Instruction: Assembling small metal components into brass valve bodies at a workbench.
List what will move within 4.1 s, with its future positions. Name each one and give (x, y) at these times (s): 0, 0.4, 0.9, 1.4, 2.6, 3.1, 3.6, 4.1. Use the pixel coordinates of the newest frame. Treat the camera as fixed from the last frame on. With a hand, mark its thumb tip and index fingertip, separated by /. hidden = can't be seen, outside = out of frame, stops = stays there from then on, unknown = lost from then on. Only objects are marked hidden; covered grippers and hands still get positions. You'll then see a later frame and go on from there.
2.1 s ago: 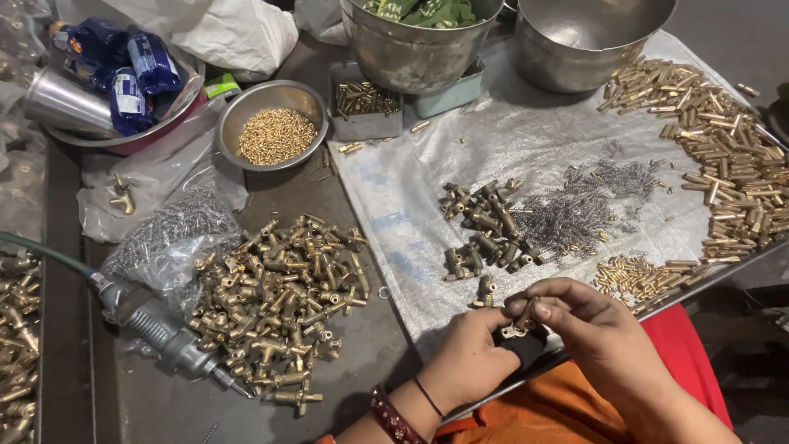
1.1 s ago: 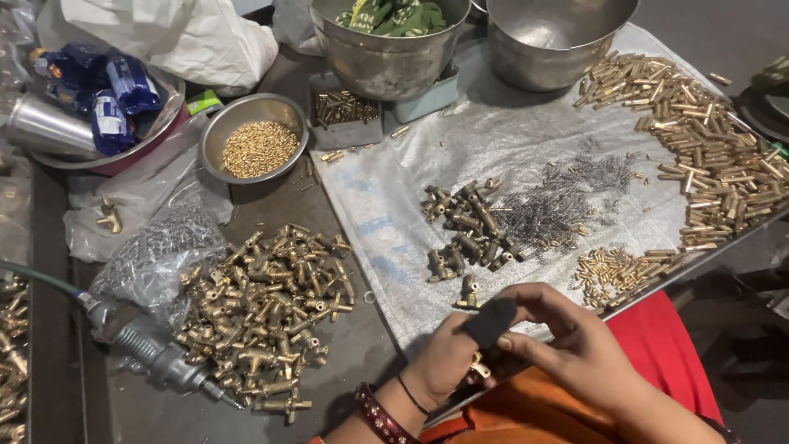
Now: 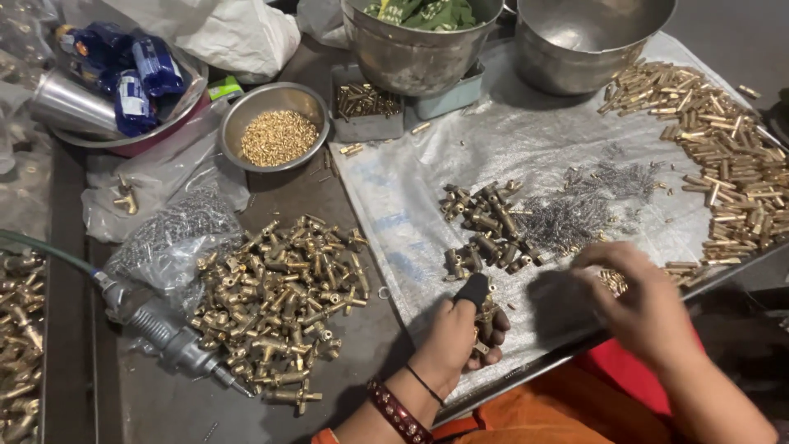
brass valve body: hidden hidden hidden (460, 291) (479, 315) (476, 305) (482, 303) (496, 307)
left hand: (477, 293)/(498, 327) (475, 300)/(493, 314) (479, 296)/(495, 306) (467, 295)/(476, 283) (493, 331)/(496, 303) (487, 321)/(503, 301) (495, 318)/(502, 303) (504, 330)/(504, 312)
right hand: (575, 282)/(577, 269) (502, 331)/(501, 315) (527, 299)/(530, 288) (510, 297)/(509, 280) (516, 310)/(513, 298) (675, 254)/(678, 239) (662, 259)/(669, 249) (560, 294)/(552, 271)

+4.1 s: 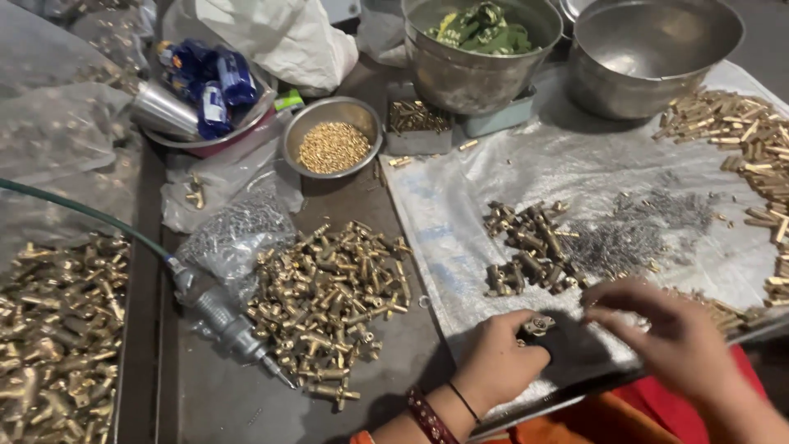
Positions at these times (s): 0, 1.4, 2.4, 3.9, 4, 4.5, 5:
brass valve body: hidden (521, 374) (510, 365) stops
brass valve body: (536, 326) (538, 356) (524, 333) stops
left hand: (544, 350)/(545, 331) (540, 340)/(556, 344) (524, 310)/(539, 335) (521, 312)/(540, 329) (522, 309)/(540, 329) (524, 303)/(539, 329) (519, 303)/(539, 324)
right hand: (605, 318)/(597, 295) (568, 345)/(563, 310) (675, 281)/(683, 275) (606, 311)/(585, 300) (600, 316)/(581, 300) (579, 331)/(571, 314) (546, 345)/(548, 328)

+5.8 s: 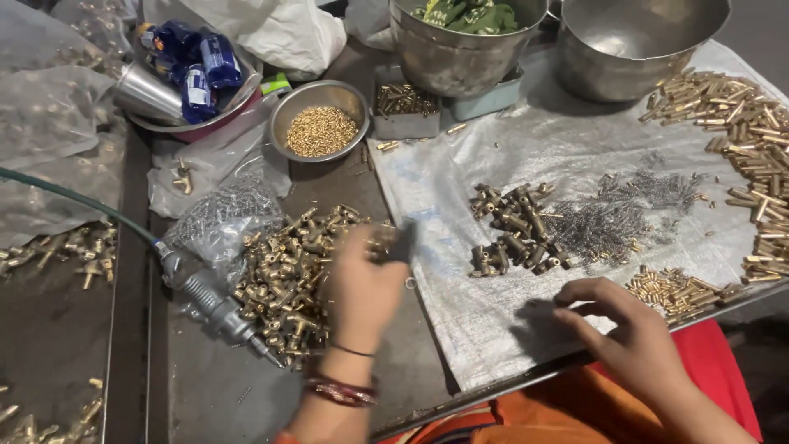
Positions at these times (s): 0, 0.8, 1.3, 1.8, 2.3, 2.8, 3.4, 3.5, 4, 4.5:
bunch of brass valve bodies: hidden (482, 274) (509, 288) (552, 300) (516, 262) (551, 274) (555, 285) (558, 294) (541, 293) (524, 291)
left hand: (404, 261)/(392, 237) (464, 292)/(478, 273) (515, 304)/(528, 282) (568, 324)/(571, 302) (516, 288)/(540, 264) (552, 288)/(563, 270) (548, 308)/(560, 287) (549, 317)/(561, 298) (540, 295)/(560, 296) (524, 272)/(544, 290)
right hand: (560, 322)/(563, 301) (688, 289)/(679, 277) (585, 337)/(571, 315) (585, 302)/(585, 287) (762, 188)/(762, 182) (755, 160)/(757, 160) (584, 270)/(573, 274) (585, 274)/(577, 279) (676, 250)/(672, 239) (657, 271)/(651, 261)

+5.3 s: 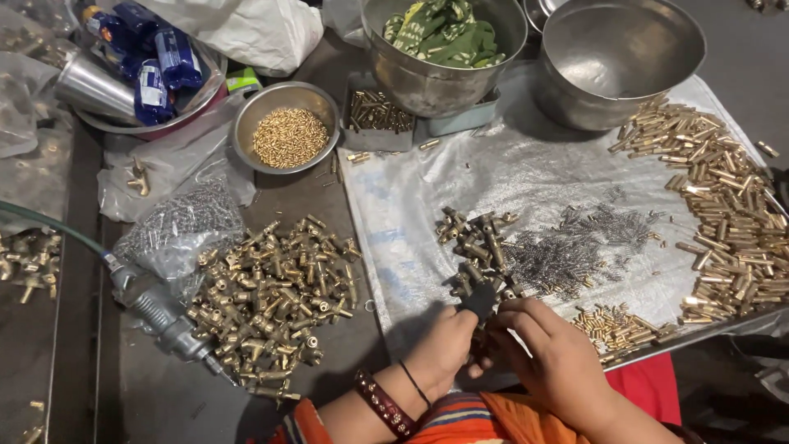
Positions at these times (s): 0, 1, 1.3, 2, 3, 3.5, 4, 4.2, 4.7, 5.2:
bunch of brass valve bodies: (481, 331) (463, 355) (491, 332) (481, 331) (486, 319) (484, 329) (472, 347) (467, 339) (472, 329) (463, 322)
left hand: (478, 311)/(493, 325) (479, 327)/(492, 331) (500, 351)/(508, 338) (486, 352)/(501, 334) (483, 342)/(503, 327) (479, 348)/(491, 341) (486, 330)/(494, 339) (480, 324)/(495, 331) (477, 310)/(492, 328) (463, 294)/(477, 302)
right hand: (499, 341)/(496, 325) (552, 312)/(553, 290) (558, 310)/(552, 292) (508, 335)/(508, 327) (529, 307)/(522, 293) (513, 324)/(503, 308) (526, 325)/(530, 288) (632, 289)/(634, 270) (592, 286)/(594, 277) (497, 331)/(489, 314)

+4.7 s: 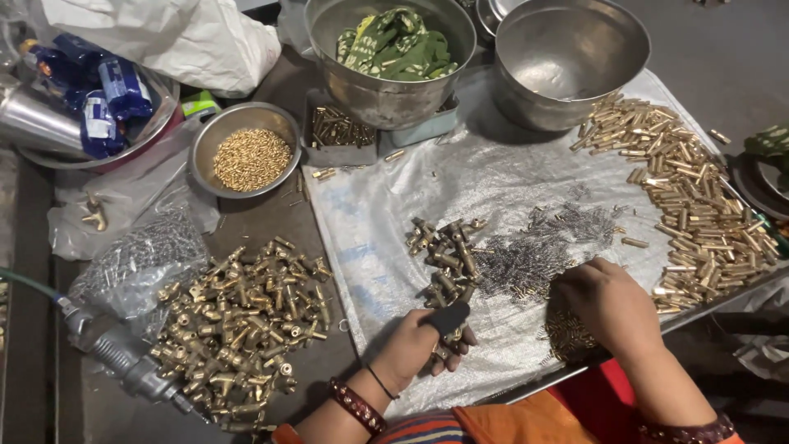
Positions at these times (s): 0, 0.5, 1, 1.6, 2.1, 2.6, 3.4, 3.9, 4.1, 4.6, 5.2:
bunch of brass valve bodies: (450, 342) (443, 334) (445, 349) (426, 366) (447, 335) (451, 346) (478, 350) (472, 356) (465, 348) (456, 340) (459, 341)
left hand: (454, 322)/(470, 339) (440, 306)/(454, 312) (447, 317)/(464, 325) (442, 336)/(456, 341) (453, 357)/(466, 340) (462, 365)/(475, 353) (488, 371)/(504, 363) (473, 377)/(488, 362) (465, 371)/(483, 356) (461, 354)/(471, 351) (457, 363)/(467, 357)
right hand: (564, 288)/(565, 278) (473, 342)/(464, 326) (471, 339)/(468, 322) (485, 297)/(476, 276) (590, 263)/(590, 251) (592, 286)/(597, 273) (585, 295)/(580, 279) (496, 367)/(496, 355) (557, 302)/(554, 280) (560, 284)/(555, 271) (481, 339)/(478, 326)

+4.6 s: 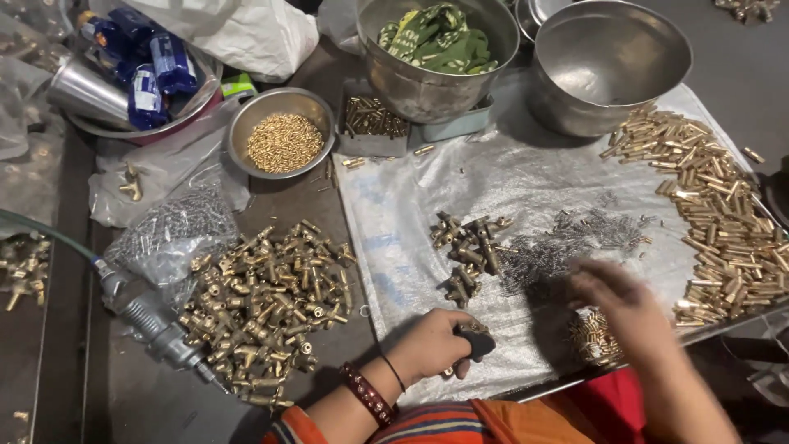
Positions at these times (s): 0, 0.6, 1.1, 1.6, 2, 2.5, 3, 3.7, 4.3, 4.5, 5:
bunch of brass valve bodies: (472, 331) (474, 332) (449, 361) (451, 352) (442, 337) (441, 343) (444, 345) hidden hidden hidden hidden
brass valve body: hidden hidden hidden hidden hidden hidden hidden (453, 291) (455, 275) (434, 274) (493, 330)
left hand: (476, 344)/(486, 343) (472, 353)/(481, 349) (480, 339)/(480, 359) (470, 310)/(478, 342) (447, 301)/(463, 315) (442, 304)/(455, 312) (450, 311)/(465, 319) (275, 286)/(263, 258) (449, 298)/(444, 278) (446, 293)/(449, 273) (504, 351)/(502, 328)
right hand: (580, 283)/(575, 270) (498, 331)/(496, 318) (506, 336)/(502, 307) (594, 315)/(593, 303) (533, 299)/(531, 284) (469, 339)/(465, 319) (468, 333)/(470, 321) (519, 324)/(519, 316) (604, 311)/(600, 299) (629, 291)/(629, 279) (582, 291)/(582, 280)

